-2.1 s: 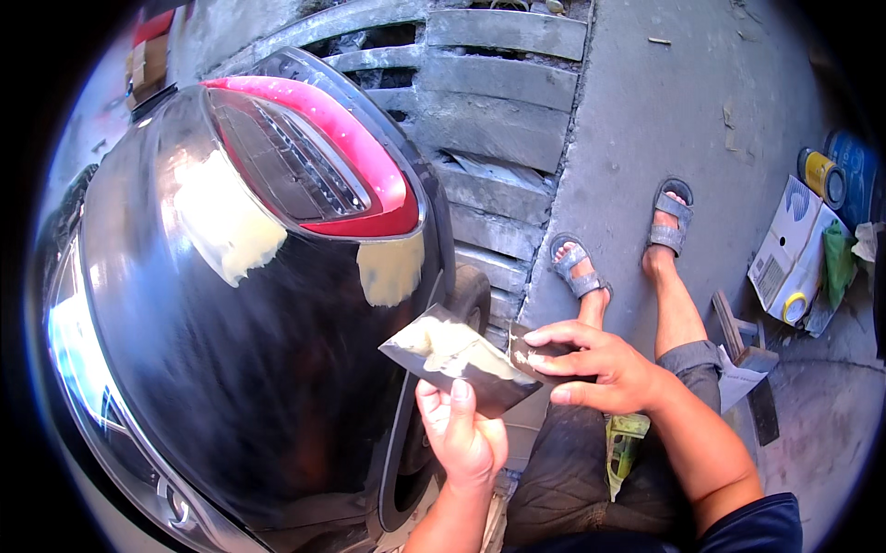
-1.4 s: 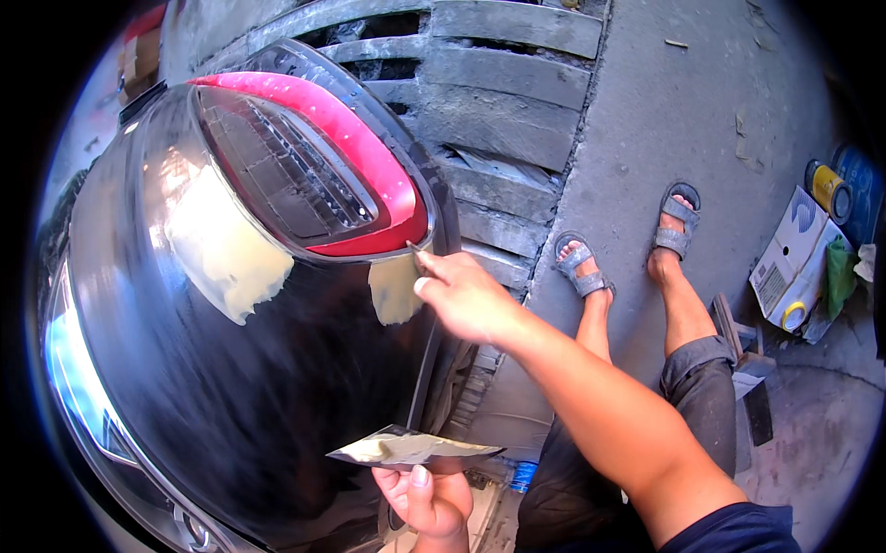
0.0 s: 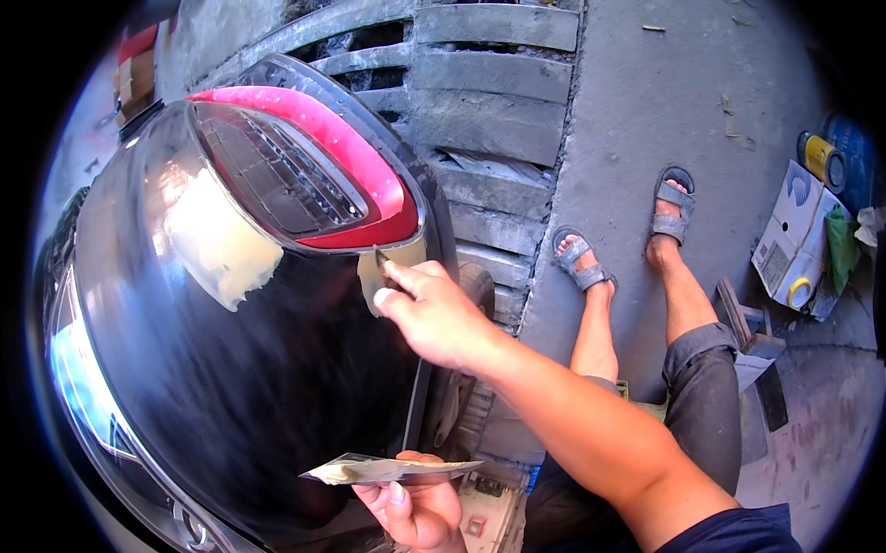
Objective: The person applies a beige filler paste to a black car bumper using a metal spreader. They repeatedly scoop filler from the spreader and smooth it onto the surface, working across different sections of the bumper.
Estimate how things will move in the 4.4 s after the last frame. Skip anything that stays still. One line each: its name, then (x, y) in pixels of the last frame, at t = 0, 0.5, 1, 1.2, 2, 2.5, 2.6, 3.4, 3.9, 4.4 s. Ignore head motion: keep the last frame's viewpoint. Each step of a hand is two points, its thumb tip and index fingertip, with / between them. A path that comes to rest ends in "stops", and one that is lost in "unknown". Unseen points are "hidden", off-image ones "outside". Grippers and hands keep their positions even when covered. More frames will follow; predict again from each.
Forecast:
large metal plate with beige filler: (390, 471) (355, 434) (361, 455) (354, 473) (358, 478) (347, 447) (350, 456) (361, 479) stops
small metal spreader: (382, 265) (425, 432) (409, 300) (406, 268) (405, 292) (419, 437) (445, 380) (434, 264) (403, 336) (393, 310)
left hand: (396, 489)/(356, 458) (366, 463)/(340, 431) (364, 479)/(328, 449) (356, 492)/(322, 464) (358, 497)/(326, 471) (356, 476)/(329, 445) (356, 484)/(326, 453) (364, 500)/(329, 468) (367, 502)/(331, 473) (361, 495)/(328, 464)
right hand: (385, 292)/(396, 265) (476, 454)/(429, 417) (437, 248)/(440, 240) (405, 295)/(411, 267) (411, 311)/(410, 283) (480, 459)/(437, 426) (475, 409)/(446, 374) (441, 286)/(440, 252) (415, 357)/(410, 312) (402, 328)/(407, 291)

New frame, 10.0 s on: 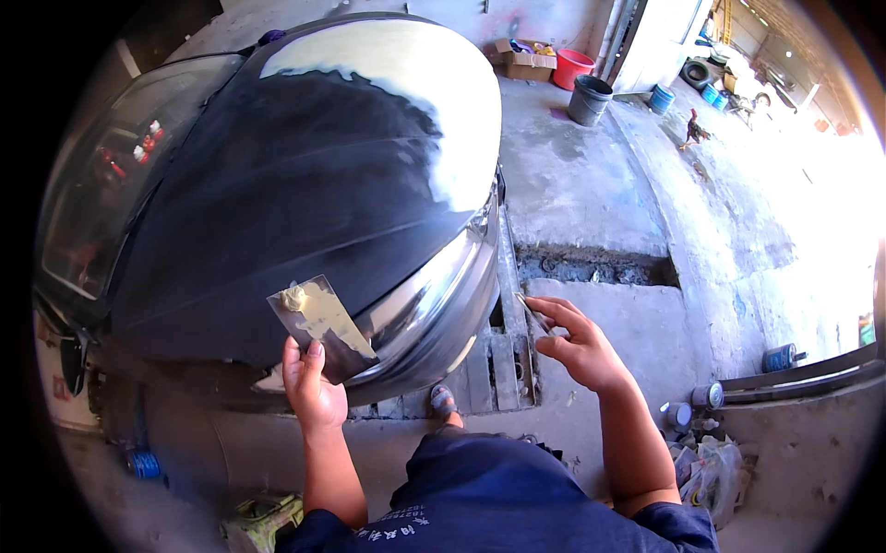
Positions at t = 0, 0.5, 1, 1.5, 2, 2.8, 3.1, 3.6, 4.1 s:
large metal plate with beige filler: (323, 329) (301, 198) (373, 191) (308, 115) (313, 107) stops
small metal spreader: (534, 321) (476, 193) (413, 169) (473, 170) (423, 152) (404, 152) (405, 163) (413, 187) (423, 211)
left hand: (317, 346)/(314, 316) (296, 218)/(296, 202) (380, 211)/(376, 194) (311, 132)/(303, 122) (309, 119)/(302, 108) stops
right hand: (545, 347)/(530, 304) (481, 221)/(472, 180) (430, 206)/(406, 166) (486, 190)/(466, 158) (431, 161)/(425, 149) (411, 163)/(409, 156) (415, 172)/(408, 167) (428, 195)/(418, 188) (448, 226)/(429, 211)

